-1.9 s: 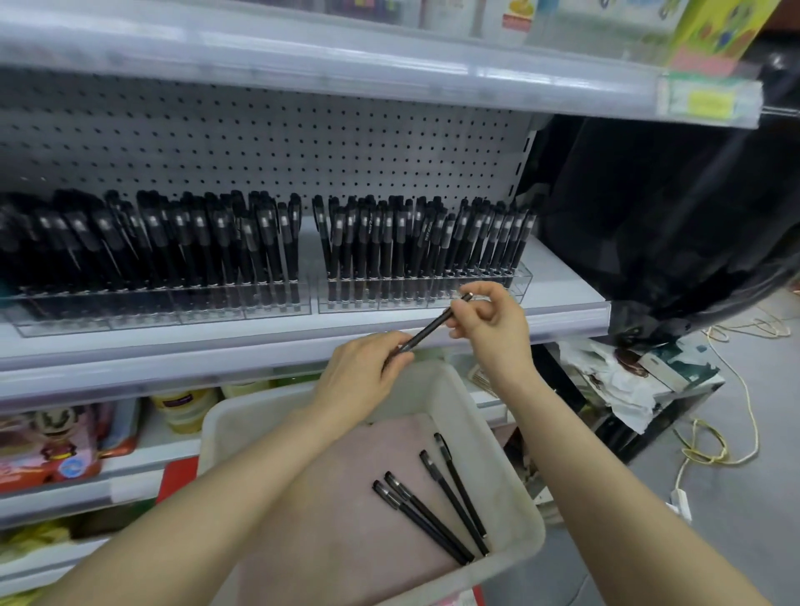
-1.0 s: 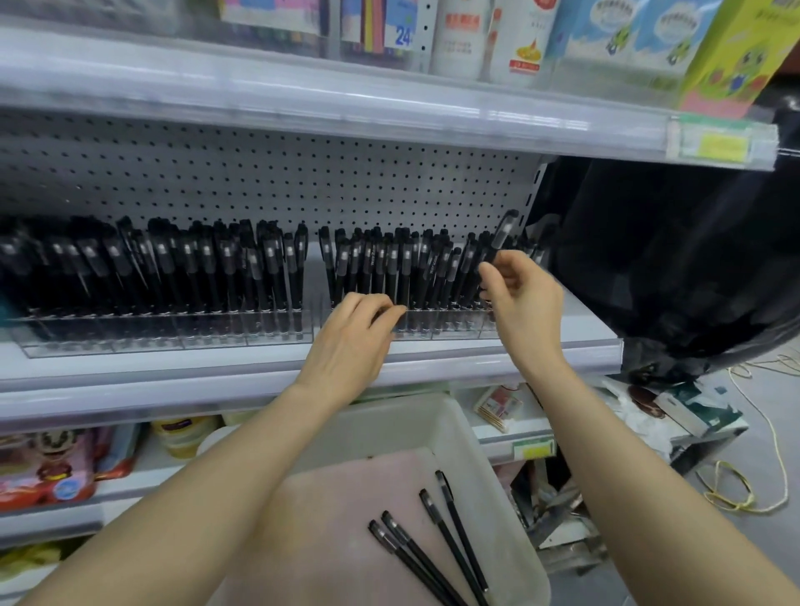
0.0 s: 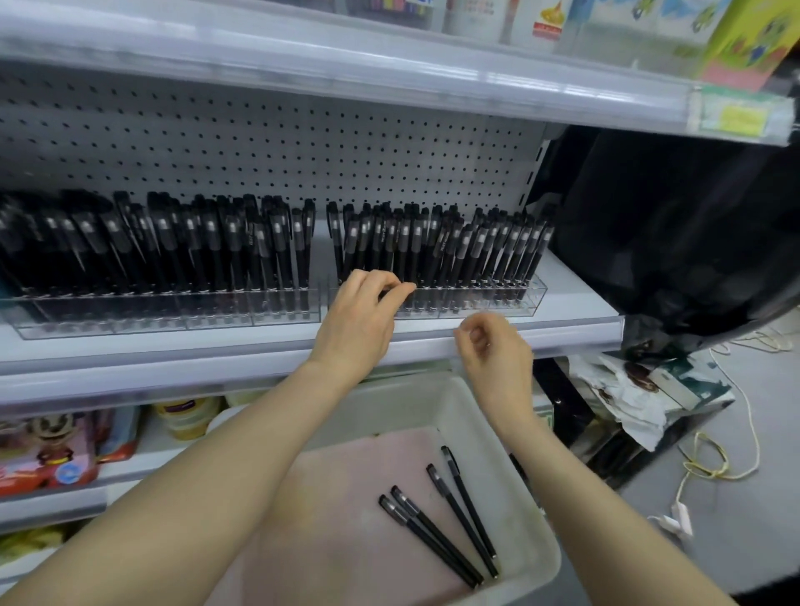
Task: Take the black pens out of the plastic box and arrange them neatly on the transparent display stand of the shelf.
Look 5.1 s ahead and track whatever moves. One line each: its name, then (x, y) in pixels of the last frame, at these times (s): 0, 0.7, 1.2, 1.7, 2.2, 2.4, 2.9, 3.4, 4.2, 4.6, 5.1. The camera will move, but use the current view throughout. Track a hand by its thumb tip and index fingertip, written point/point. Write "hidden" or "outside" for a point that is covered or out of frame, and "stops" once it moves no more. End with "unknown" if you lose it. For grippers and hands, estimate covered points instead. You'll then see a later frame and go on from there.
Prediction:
black pen: (461, 520) (432, 474) (508, 286) (502, 242) (491, 252) hidden hidden hidden hidden hidden hidden
black pen: (469, 501) (469, 501) (469, 501) (469, 501) (469, 501) (469, 501) (480, 529) (458, 512) (540, 250) (510, 253) (500, 260)
left hand: (376, 309)/(401, 282) (370, 314)/(400, 283) (394, 314)/(424, 284) (391, 313)/(422, 282) (394, 312)/(423, 284) (392, 315)/(423, 282) (387, 319)/(421, 284) (387, 321)/(422, 284) (411, 317)/(438, 284) (409, 316)/(437, 283) (389, 315)/(415, 283)
right hand: (461, 329)/(463, 330) (417, 435)/(425, 432) (510, 261)/(516, 271) (502, 230)/(508, 247) (485, 257)/(491, 276) (489, 269)/(492, 263) (453, 430)/(440, 432) (436, 456)/(434, 439) (547, 225)/(542, 226) (507, 243)/(507, 245) (502, 258)/(501, 256)

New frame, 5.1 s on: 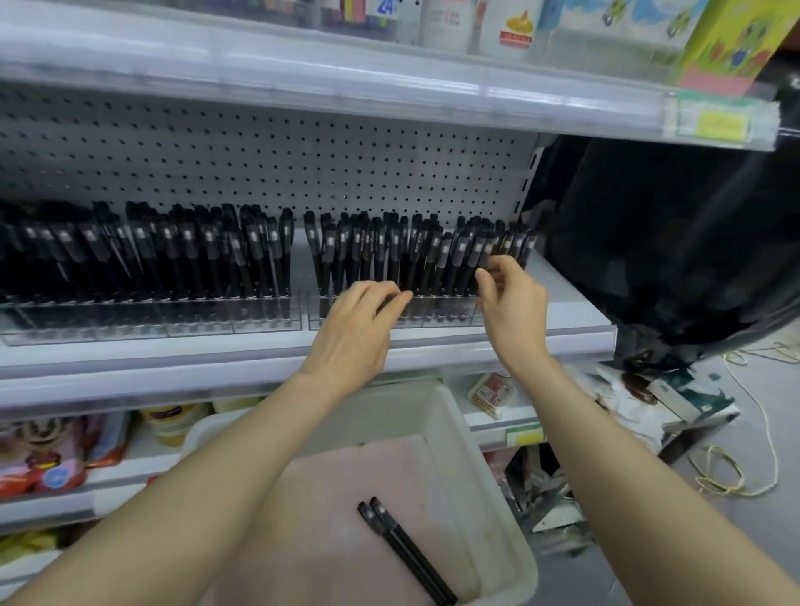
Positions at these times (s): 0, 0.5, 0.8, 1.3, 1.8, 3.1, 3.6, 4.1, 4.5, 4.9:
black pen: (414, 550) (412, 555) (410, 542) (453, 361) (517, 252) hidden hidden hidden hidden hidden
black pen: (402, 554) (402, 554) (402, 554) (402, 554) (402, 554) (402, 554) (404, 523) (440, 369) (541, 292) (549, 249)
left hand: (370, 323)/(397, 291) (351, 328)/(379, 295) (352, 330)/(380, 296) (386, 323)/(414, 291) (405, 321)/(425, 292) (333, 329)/(357, 292) (336, 332)/(358, 295) (386, 327)/(413, 293) (415, 327)/(441, 293) (419, 318)/(444, 290)
right hand: (483, 266)/(484, 264) (378, 510)/(391, 499) (381, 520)/(384, 496) (450, 322)/(458, 309) (521, 232)/(527, 228) (406, 385)/(402, 384) (383, 492)/(391, 485) (432, 348)/(433, 335) (544, 272)/(554, 263) (555, 235)/(564, 228)

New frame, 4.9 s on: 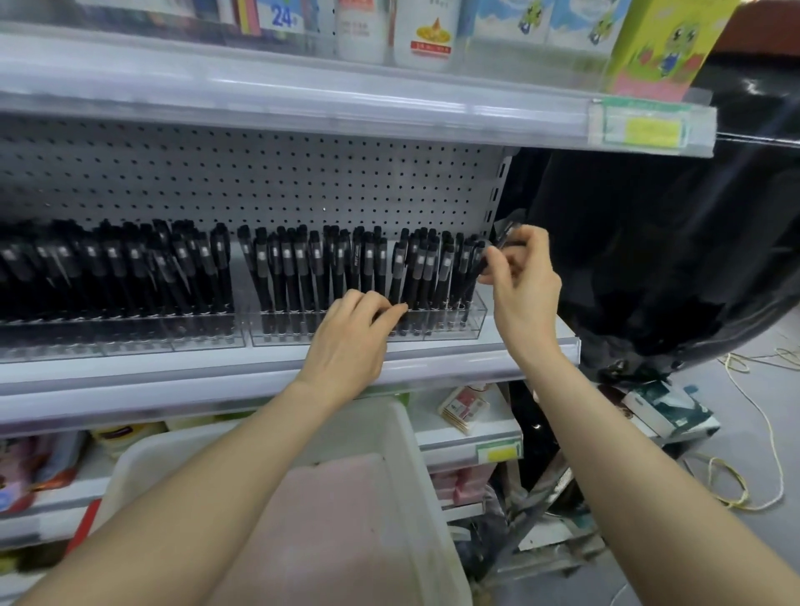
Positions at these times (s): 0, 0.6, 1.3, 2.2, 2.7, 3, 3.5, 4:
black pen: (484, 261) (462, 280) hidden hidden hidden hidden hidden hidden
white plastic box: (285, 534) (285, 534) (285, 534) (279, 602) outside outside (270, 589) (268, 554)
left hand: (368, 333)/(393, 304) (337, 336)/(368, 308) (229, 454)/(254, 420) (236, 462)/(270, 430) (263, 535)/(295, 497) (255, 531)/(291, 492) (258, 448)/(283, 434) (294, 366)/(313, 319)
right hand: (497, 247)/(509, 239) (454, 285)/(462, 275) outside (329, 527)/(319, 489) outside/(351, 567) (375, 578)/(346, 542) (358, 481)/(335, 445) (402, 355)/(393, 313)

